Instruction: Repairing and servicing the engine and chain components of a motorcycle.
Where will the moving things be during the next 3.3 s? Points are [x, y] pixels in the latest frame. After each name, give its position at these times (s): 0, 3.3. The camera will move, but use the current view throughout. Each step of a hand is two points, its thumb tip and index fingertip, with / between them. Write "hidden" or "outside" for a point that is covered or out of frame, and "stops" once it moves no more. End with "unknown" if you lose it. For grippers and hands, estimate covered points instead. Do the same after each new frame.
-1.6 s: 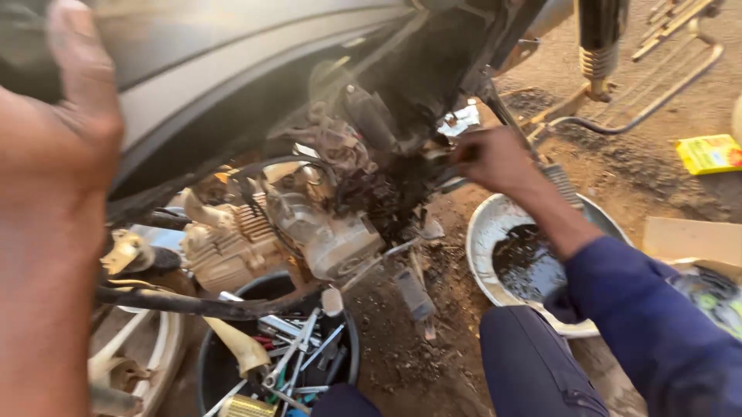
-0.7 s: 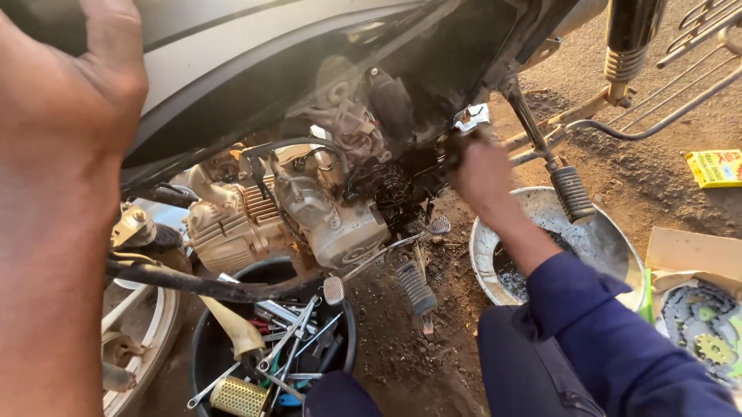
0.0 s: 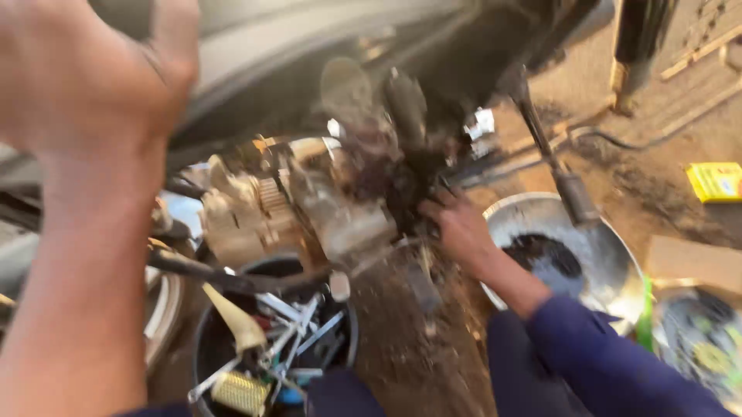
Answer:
dark-handled cleaning brush: [424, 191] [408, 201]
left hand: [150, 8]/[82, 16] [86, 29]/[39, 8]
right hand: [426, 233]/[413, 218] [409, 209]/[410, 196]

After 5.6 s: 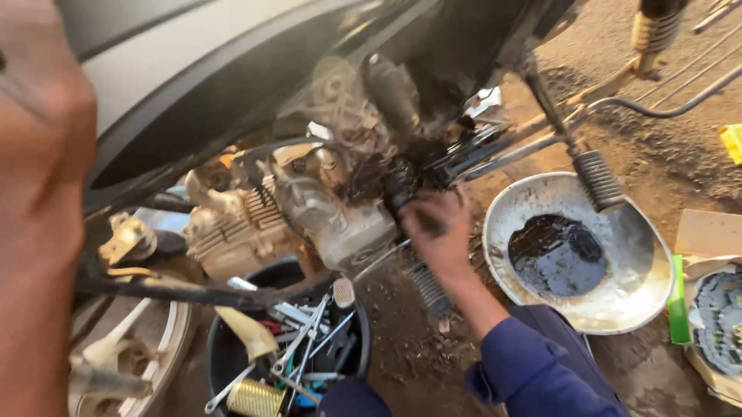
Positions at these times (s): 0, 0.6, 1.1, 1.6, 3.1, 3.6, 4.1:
dark-handled cleaning brush: [415, 211] [421, 223] [434, 222] [429, 219] [559, 290] [577, 273] [425, 220]
right hand: [406, 217]/[410, 209] [420, 232]/[420, 218] [424, 227]/[423, 211] [423, 225]/[424, 212] [566, 284]/[564, 288] [565, 270]/[569, 268] [417, 226]/[419, 216]

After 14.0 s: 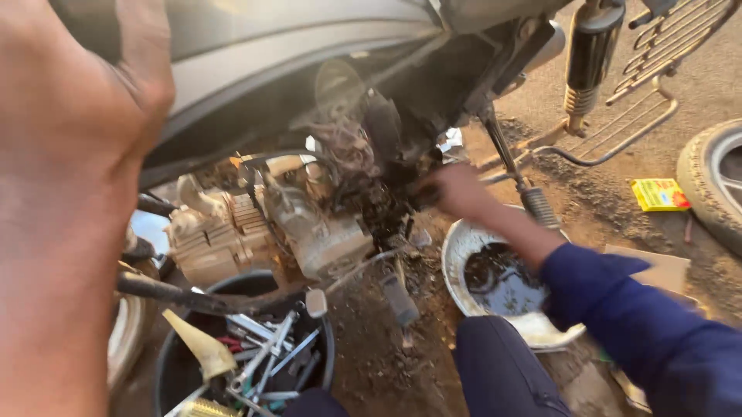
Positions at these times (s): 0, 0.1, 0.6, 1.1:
dark-handled cleaning brush: [417, 190] [458, 175] [435, 182] [458, 172]
left hand: [117, 43]/[75, 20] [123, 41]/[74, 15] [140, 29]/[50, 8] [142, 25]/[71, 24]

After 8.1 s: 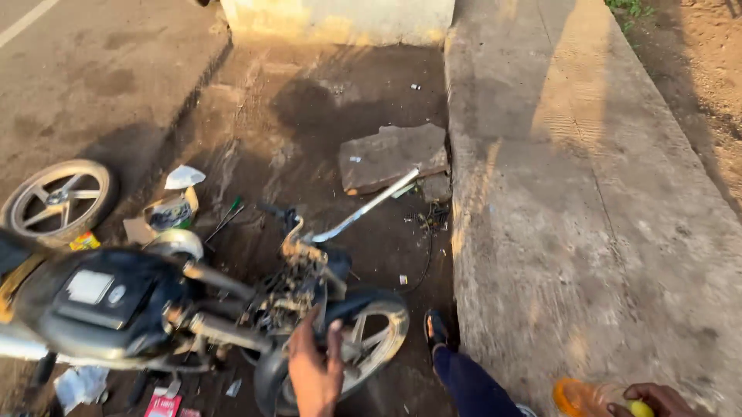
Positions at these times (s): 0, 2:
clear plastic bottle with yellow cap: [594, 400] [198, 181]
left hand: [333, 322]/[314, 306] [201, 158]/[203, 169]
right hand: [608, 391]/[621, 385] [202, 160]/[193, 170]

